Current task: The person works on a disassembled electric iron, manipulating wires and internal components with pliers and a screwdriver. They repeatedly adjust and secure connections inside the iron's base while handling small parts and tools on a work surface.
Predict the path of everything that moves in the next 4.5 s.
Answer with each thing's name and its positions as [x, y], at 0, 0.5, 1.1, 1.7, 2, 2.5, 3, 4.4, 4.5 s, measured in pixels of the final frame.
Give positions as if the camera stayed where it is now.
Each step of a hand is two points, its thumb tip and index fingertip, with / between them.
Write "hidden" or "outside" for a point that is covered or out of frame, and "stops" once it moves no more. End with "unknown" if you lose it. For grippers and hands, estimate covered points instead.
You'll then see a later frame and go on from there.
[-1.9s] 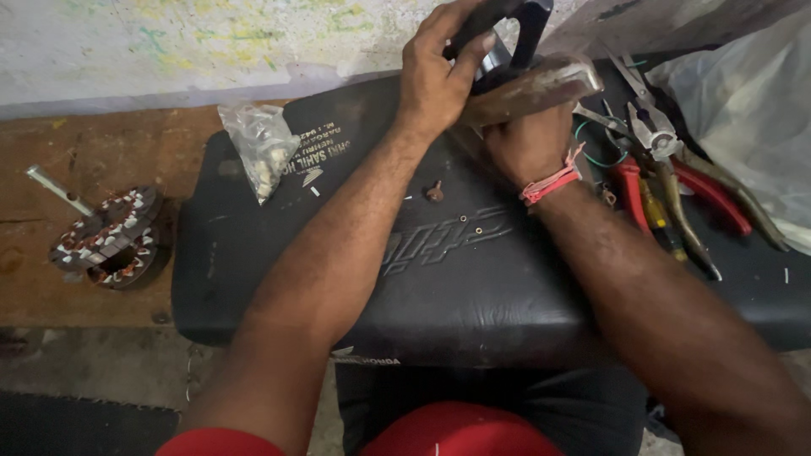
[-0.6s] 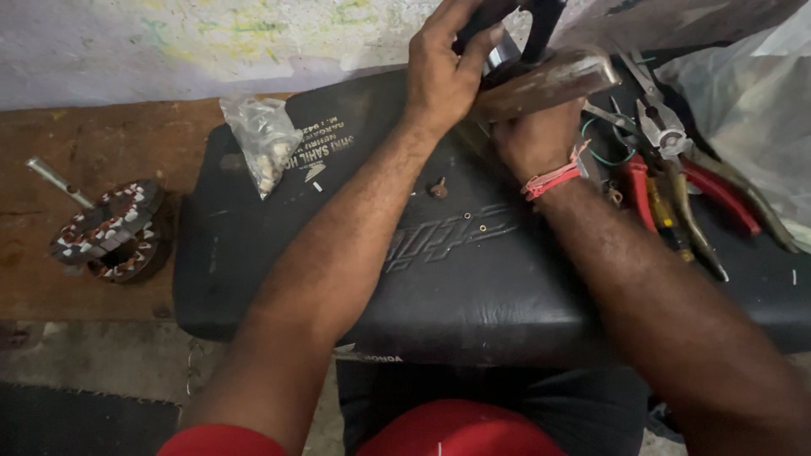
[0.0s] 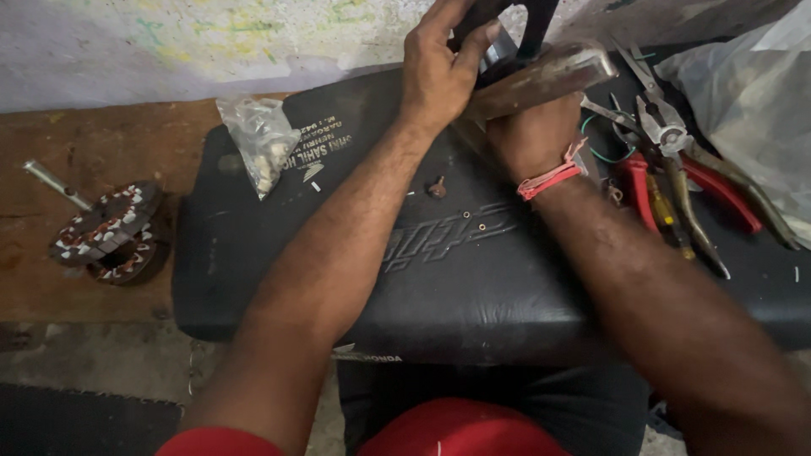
iron top cover with black handle: [526, 57] [541, 67] [545, 71] [546, 65] stops
left hand: [492, 27]/outside [496, 37]/outside [502, 41]/outside [496, 37]/outside [495, 38]/outside [490, 41]/outside [497, 37]/outside stops
right hand: [497, 100]/[488, 93] [492, 104]/[490, 97] [502, 94]/[510, 91] [508, 103]/[509, 100] [504, 106]/[501, 106] [518, 90]/[513, 97] [488, 141]/[490, 108] [506, 88]/[503, 93] [501, 89]/[497, 97]

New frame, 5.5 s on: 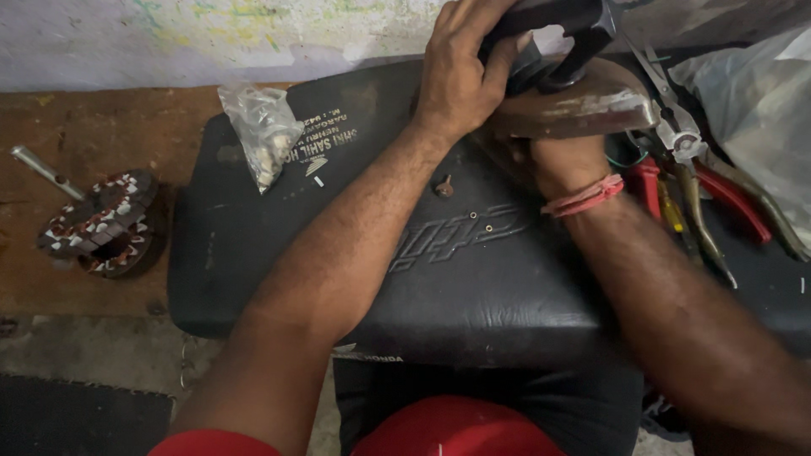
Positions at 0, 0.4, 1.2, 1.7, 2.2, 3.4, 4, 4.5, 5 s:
iron top cover with black handle: [565, 71] [563, 73] [560, 70] [557, 71] [568, 71] [557, 88] [561, 88] [559, 84] [563, 82]
left hand: [518, 35]/outside [514, 36]/outside [515, 31]/outside [513, 35]/outside [528, 53]/outside [549, 52]/outside [556, 62]/[549, 4] stops
right hand: [506, 103]/[511, 115] [499, 106]/[506, 104] [496, 102]/[507, 103] [499, 108]/[508, 113] [497, 75]/[513, 67] [530, 183]/[536, 170] [490, 235]/[499, 230] [569, 155]/[573, 125] [526, 135]/[514, 111]

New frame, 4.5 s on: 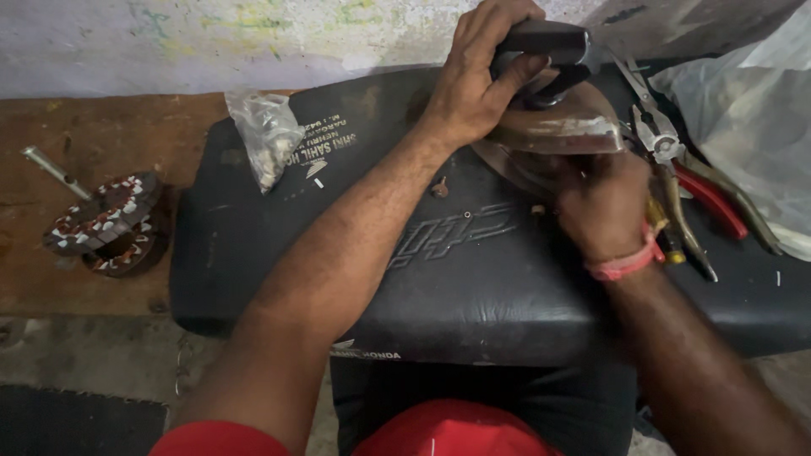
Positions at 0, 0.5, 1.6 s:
left hand: [546, 63]/[538, 18] [544, 65]/[537, 15] [538, 57]/[524, 6]
right hand: [558, 157]/[561, 129] [518, 139]/[506, 116] [496, 93]/[506, 91]

